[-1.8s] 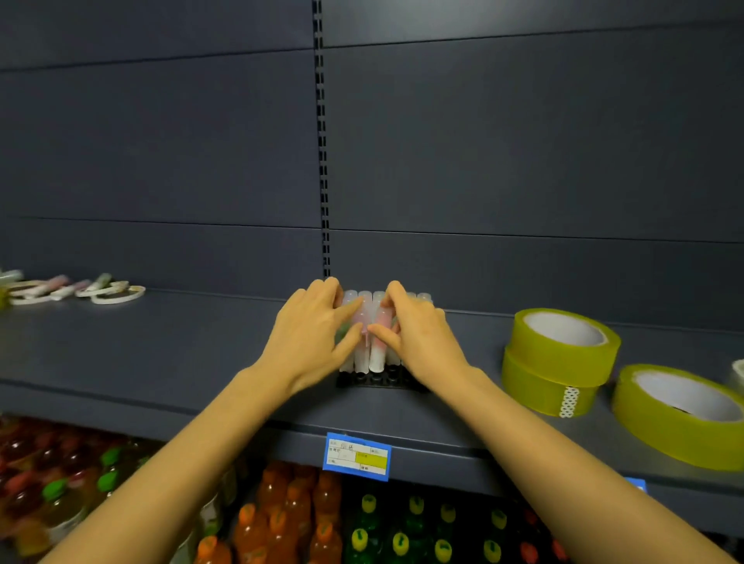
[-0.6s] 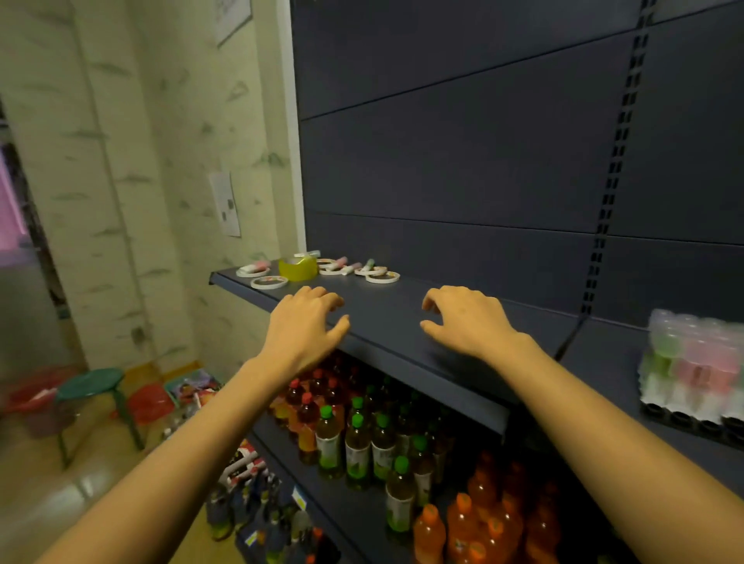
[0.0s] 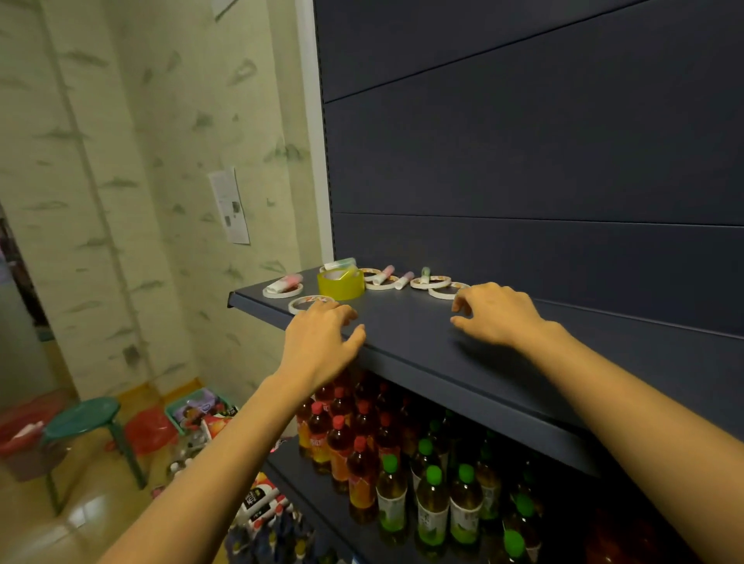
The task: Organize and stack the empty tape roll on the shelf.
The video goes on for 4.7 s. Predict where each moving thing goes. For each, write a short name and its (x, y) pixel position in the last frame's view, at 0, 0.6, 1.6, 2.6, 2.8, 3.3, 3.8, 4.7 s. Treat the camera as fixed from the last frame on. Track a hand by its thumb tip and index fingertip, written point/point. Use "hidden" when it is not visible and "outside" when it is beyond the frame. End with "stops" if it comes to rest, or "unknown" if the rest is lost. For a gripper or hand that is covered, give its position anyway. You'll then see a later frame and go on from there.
yellow and white tube: (335, 266) (352, 274) (379, 257) outside outside outside outside outside
green and white tube: (425, 276) (425, 276) (428, 256) outside outside outside outside outside
left hand: (364, 318)/(356, 311) (344, 261)/(344, 258) (367, 242)/(367, 231) outside outside outside outside outside
right hand: (449, 312)/(451, 305) (431, 267)/(433, 269) (421, 250)/(436, 236) outside outside outside outside outside

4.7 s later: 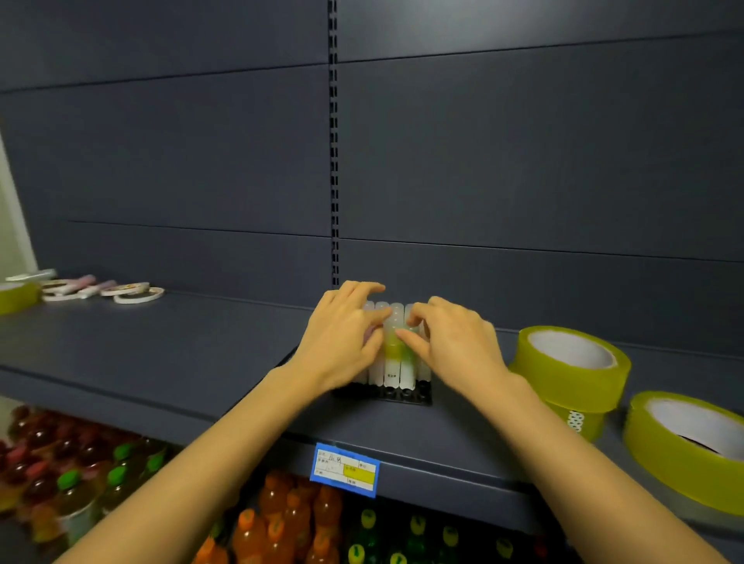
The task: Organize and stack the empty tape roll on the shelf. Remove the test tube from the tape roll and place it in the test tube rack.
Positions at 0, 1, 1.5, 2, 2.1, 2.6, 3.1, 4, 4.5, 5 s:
wide yellow tape roll: (16, 297) (16, 297) (16, 297) (16, 297) (16, 297) (2, 303) (22, 278) (182, 323) (383, 389) (702, 383)
thin white tape roll: (124, 288) (124, 288) (124, 288) (124, 288) (124, 290) (121, 275) (124, 283) (261, 382) (508, 540) outside
left hand: (383, 321)/(395, 302) outside outside outside outside outside outside (155, 303)/(156, 310) (350, 346)/(351, 350) (640, 334)/(625, 330)
right hand: (394, 321)/(408, 316) (39, 347)/(53, 338) (51, 314)/(60, 316) (109, 274)/(133, 283) (117, 275)/(141, 285) (118, 262)/(132, 274) (114, 266)/(135, 285) (272, 367)/(286, 416) (578, 533)/outside outside

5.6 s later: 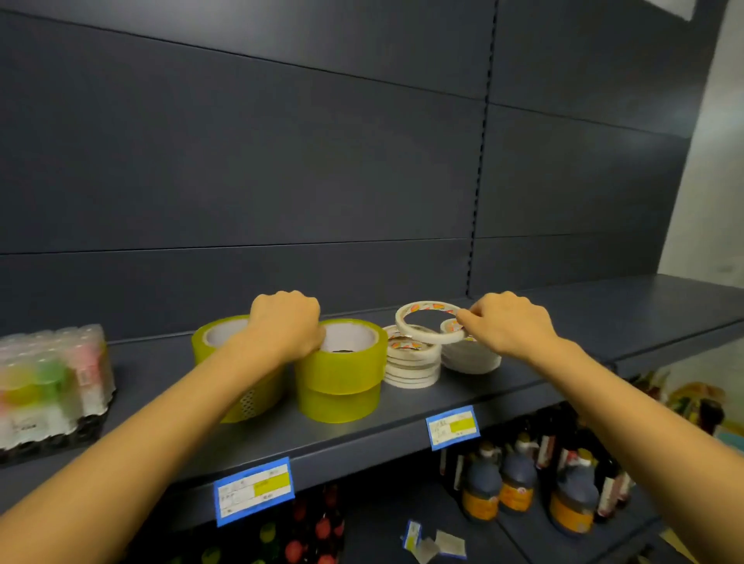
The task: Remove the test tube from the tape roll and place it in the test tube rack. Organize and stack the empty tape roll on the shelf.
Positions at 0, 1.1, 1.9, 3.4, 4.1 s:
left hand: (319, 318)/(303, 319) outside unknown
right hand: (454, 301)/(473, 330) outside unknown

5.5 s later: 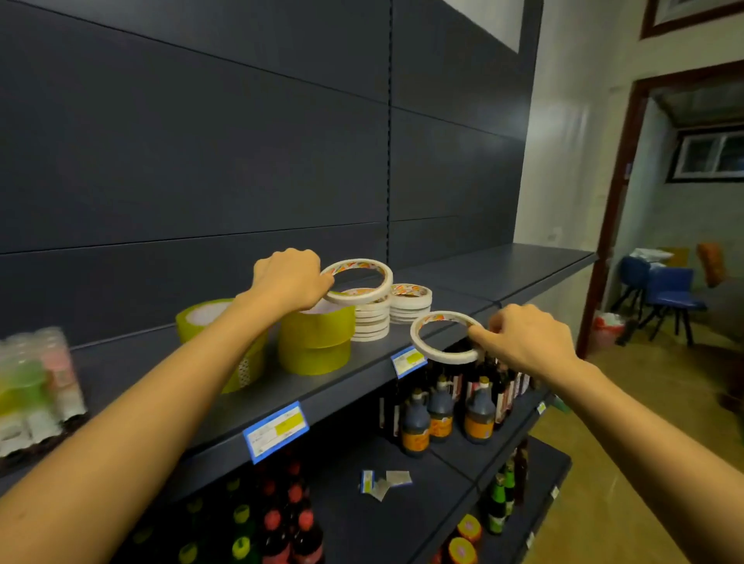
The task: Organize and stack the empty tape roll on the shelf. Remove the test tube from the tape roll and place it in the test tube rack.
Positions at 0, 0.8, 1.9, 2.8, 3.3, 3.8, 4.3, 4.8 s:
thin white tape roll: (356, 281) (371, 293) hidden hidden hidden hidden hidden hidden
thin white tape roll: (448, 336) (412, 281) hidden hidden hidden hidden hidden hidden
left hand: (329, 267)/(310, 285) (346, 287)/(337, 291) unknown
right hand: (466, 317)/(501, 348) (423, 267)/(447, 281) outside unknown

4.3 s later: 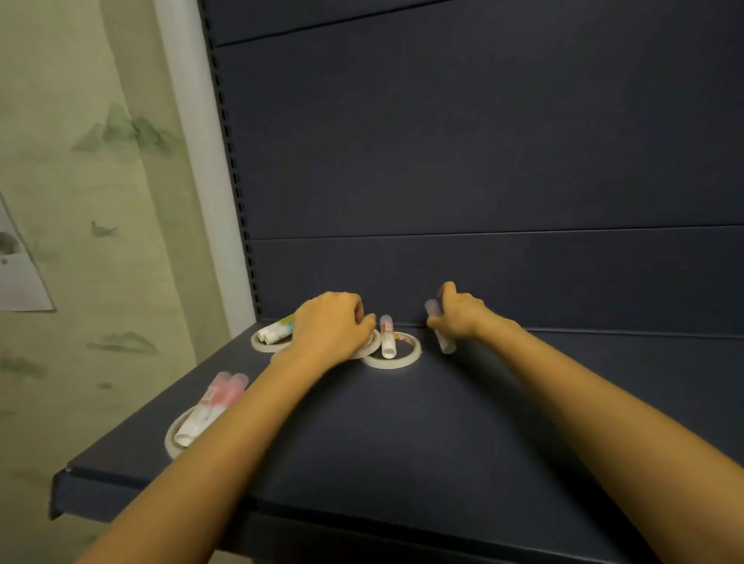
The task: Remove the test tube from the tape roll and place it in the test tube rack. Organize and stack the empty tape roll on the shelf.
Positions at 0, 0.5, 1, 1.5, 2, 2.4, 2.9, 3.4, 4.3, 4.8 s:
pink and white tube: (387, 336) (388, 334) (664, 313) outside hidden outside outside outside hidden hidden
purple and white tube: (441, 327) (519, 325) outside hidden hidden hidden hidden hidden hidden hidden
left hand: (371, 308)/(358, 316) (402, 313)/(385, 323) (694, 287)/(673, 288) outside unknown
right hand: (425, 313)/(441, 293) (504, 313)/(518, 289) outside unknown

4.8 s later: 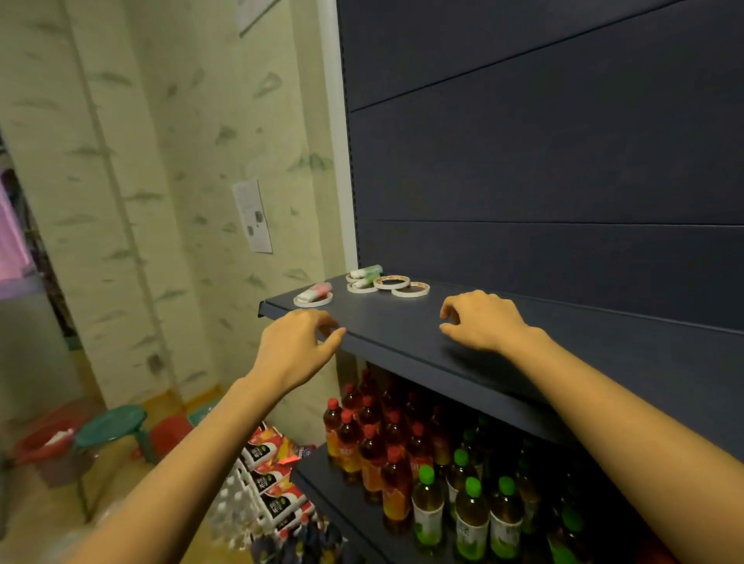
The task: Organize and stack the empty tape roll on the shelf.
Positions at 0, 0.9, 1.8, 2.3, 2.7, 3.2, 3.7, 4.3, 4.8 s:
thin white tape roll: (410, 290) (413, 292) (462, 299) (629, 354) outside hidden hidden hidden hidden
thin white tape roll: (392, 281) (392, 281) (425, 292) (544, 318) outside hidden hidden hidden hidden
left hand: (344, 322)/(340, 325) (363, 274)/(354, 285) (409, 279)/(405, 279) (535, 301)/(509, 301) outside unknown
right hand: (438, 320)/(439, 313) (421, 284)/(434, 290) (479, 291)/(496, 305) (670, 348)/(717, 381) unknown

